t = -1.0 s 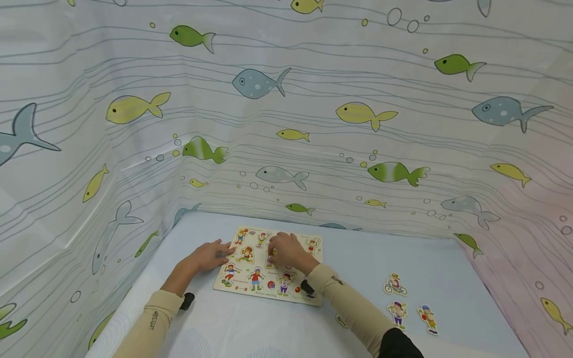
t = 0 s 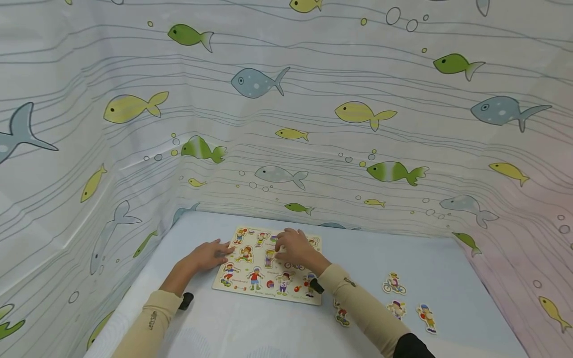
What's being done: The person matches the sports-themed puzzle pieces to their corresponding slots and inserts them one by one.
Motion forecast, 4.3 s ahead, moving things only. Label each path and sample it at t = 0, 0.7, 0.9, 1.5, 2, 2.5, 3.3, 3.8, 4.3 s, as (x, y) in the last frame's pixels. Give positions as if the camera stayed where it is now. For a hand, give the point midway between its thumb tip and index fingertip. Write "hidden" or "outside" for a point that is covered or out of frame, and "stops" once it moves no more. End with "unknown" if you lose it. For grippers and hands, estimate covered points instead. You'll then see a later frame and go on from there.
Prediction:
right hand: (269, 256) (281, 262) (285, 264) (295, 265) (307, 268) (321, 268) (340, 271) (351, 273) (364, 275)

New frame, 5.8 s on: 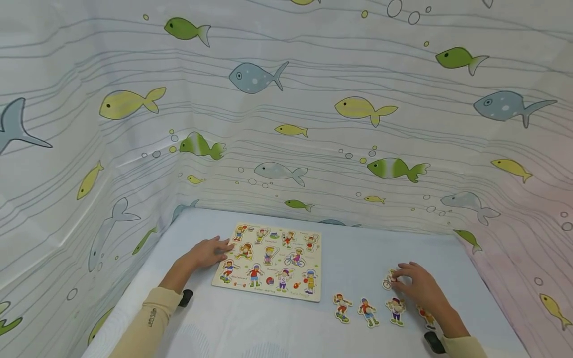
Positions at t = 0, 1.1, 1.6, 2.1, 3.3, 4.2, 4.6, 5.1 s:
cyclist puzzle piece: (393, 279) (392, 280) (389, 276) (381, 270) (346, 262) (319, 263) (307, 263) (295, 259)
right hand: (389, 285) (388, 282) (385, 278) (376, 272) (343, 265) (313, 265) (301, 263) (290, 260)

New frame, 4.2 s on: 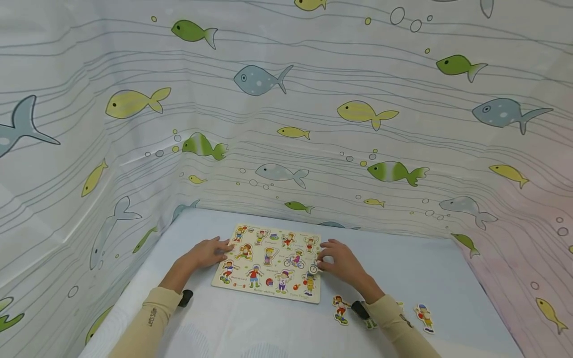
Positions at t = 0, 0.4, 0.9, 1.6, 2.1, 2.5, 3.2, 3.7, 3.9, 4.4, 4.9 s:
cyclist puzzle piece: (319, 265) (307, 264) (295, 260) stops
right hand: (313, 266) (301, 264) (290, 261) (288, 260) (288, 261) (288, 261) (293, 258) (303, 265) (306, 268) (314, 285) (323, 300)

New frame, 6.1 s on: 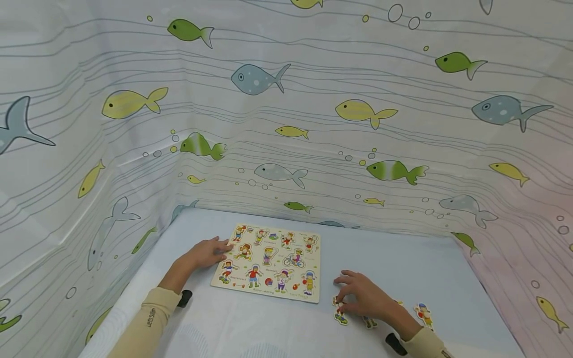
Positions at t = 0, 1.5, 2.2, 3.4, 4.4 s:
skateboarder puzzle piece with green board: (340, 309) (310, 289) (285, 283) (248, 275) (228, 272)
right hand: (333, 309) (304, 291) (280, 285) (241, 273) (223, 272)

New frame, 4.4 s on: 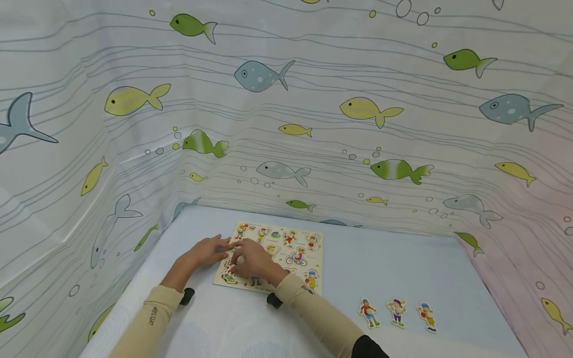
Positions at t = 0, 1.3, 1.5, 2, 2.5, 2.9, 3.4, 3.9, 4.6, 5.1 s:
right hand: (225, 270) (222, 269) (224, 270) (232, 284) (242, 295) (261, 300) (296, 300) (322, 302) (343, 307) (356, 312)

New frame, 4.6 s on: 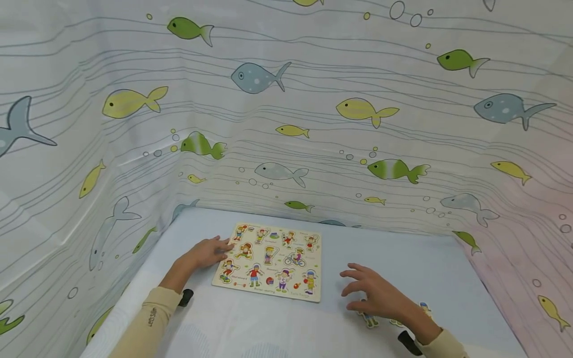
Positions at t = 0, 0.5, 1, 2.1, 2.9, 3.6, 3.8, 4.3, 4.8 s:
roller skater puzzle piece with red shirt and blue pants: (369, 318) (369, 318) (367, 312) (362, 300) (340, 284) (304, 276) (294, 271) (267, 267) (253, 270)
right hand: (341, 307) (355, 312) (361, 314) (358, 304) (337, 288) (301, 278) (291, 274) (265, 268) (252, 268)

